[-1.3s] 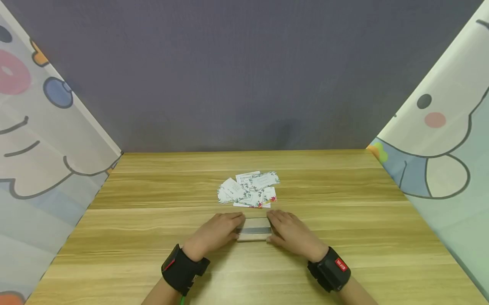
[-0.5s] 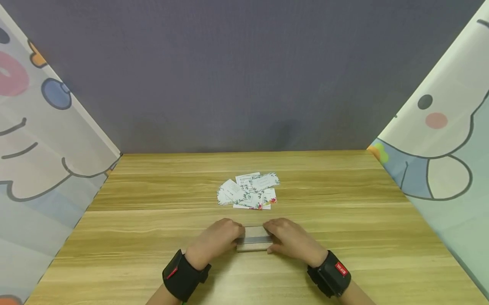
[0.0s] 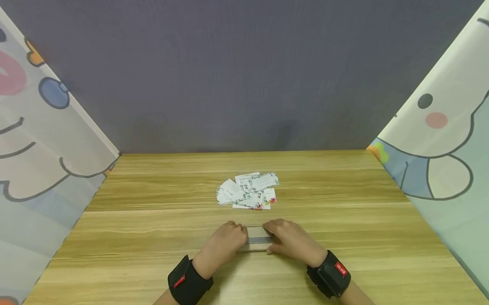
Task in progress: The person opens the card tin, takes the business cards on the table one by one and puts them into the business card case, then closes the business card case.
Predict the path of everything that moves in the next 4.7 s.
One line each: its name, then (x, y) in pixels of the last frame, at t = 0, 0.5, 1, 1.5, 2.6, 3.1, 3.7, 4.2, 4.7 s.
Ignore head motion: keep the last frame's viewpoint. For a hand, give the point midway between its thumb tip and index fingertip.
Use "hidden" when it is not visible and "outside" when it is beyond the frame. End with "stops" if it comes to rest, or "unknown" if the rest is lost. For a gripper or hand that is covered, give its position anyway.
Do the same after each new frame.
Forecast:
beige and silver business card case: (257, 239) (258, 238) (253, 241) (252, 242) (251, 239) (249, 240) (248, 245) stops
right hand: (265, 244) (264, 244) (264, 244) (262, 231) (265, 243) (265, 229) (269, 187) (265, 181) (265, 181)

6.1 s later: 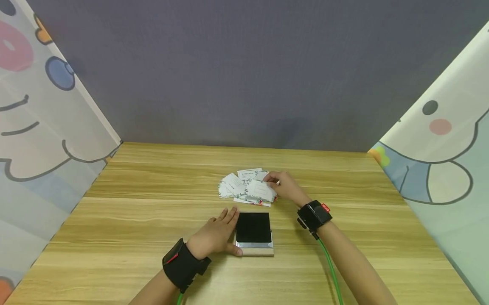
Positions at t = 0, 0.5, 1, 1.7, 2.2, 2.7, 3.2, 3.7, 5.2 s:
white business card with leafy border: (261, 191) (255, 213) (255, 221) (253, 228) (253, 234) stops
right hand: (266, 186) (260, 207) (257, 215) (256, 224) (255, 237) (255, 239) (257, 218) (268, 183) (274, 176)

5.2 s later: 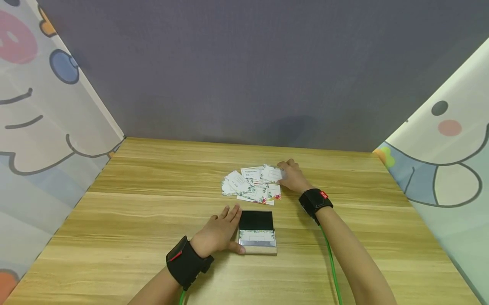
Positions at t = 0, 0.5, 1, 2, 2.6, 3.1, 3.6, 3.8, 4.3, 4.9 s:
white business card with leafy border: (273, 174) (274, 175) (274, 175) (262, 210) (257, 219) (256, 230) (255, 234) stops
right hand: (278, 175) (281, 172) (282, 171) (268, 205) (264, 214) (259, 226) (258, 234) (258, 235) (258, 234) (260, 202)

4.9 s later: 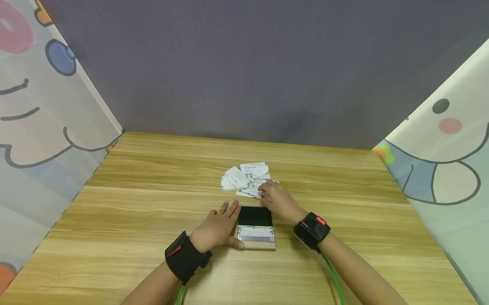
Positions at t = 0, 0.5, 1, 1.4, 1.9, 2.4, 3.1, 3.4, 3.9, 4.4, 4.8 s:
white business card with leafy border: (253, 187) (253, 187) (255, 187) (258, 187) (262, 182) (265, 179) (260, 199) (258, 210) (257, 220) (256, 228) (255, 231)
right hand: (259, 199) (258, 192) (260, 191) (263, 191) (274, 182) (279, 181) (273, 200) (272, 209) (269, 217) (267, 224) (267, 230)

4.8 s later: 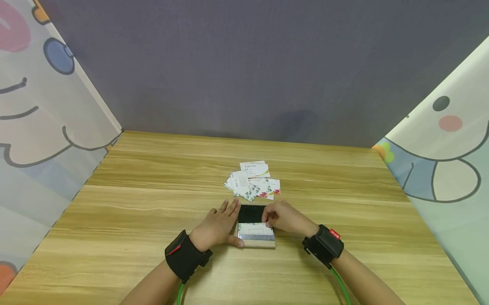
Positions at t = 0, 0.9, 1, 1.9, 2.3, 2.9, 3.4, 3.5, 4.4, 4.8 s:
white business card with small printed text: (240, 181) (240, 181) (240, 181) (242, 181) (248, 181) (245, 181) (245, 181) (245, 181) (246, 181) (252, 187)
right hand: (267, 229) (260, 223) (256, 214) (244, 194) (251, 195) (252, 190) (253, 189) (252, 189) (256, 185) (264, 185)

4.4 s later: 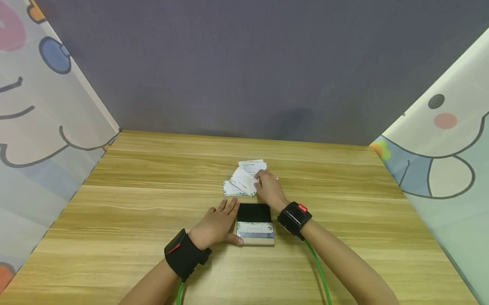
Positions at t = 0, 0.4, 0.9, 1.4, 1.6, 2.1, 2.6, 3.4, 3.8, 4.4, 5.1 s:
white business card with small printed text: (244, 180) (251, 185) (255, 200) (256, 213) (255, 217) (254, 224) stops
white business card with leafy border: (232, 189) (232, 189) (232, 189) (232, 189) (232, 189) (232, 189) (232, 189) (232, 189) (232, 189) (239, 187) (241, 184)
right hand: (255, 183) (263, 184) (268, 198) (267, 210) (266, 212) (265, 220) (265, 225) (257, 219) (253, 196) (247, 185) (249, 186)

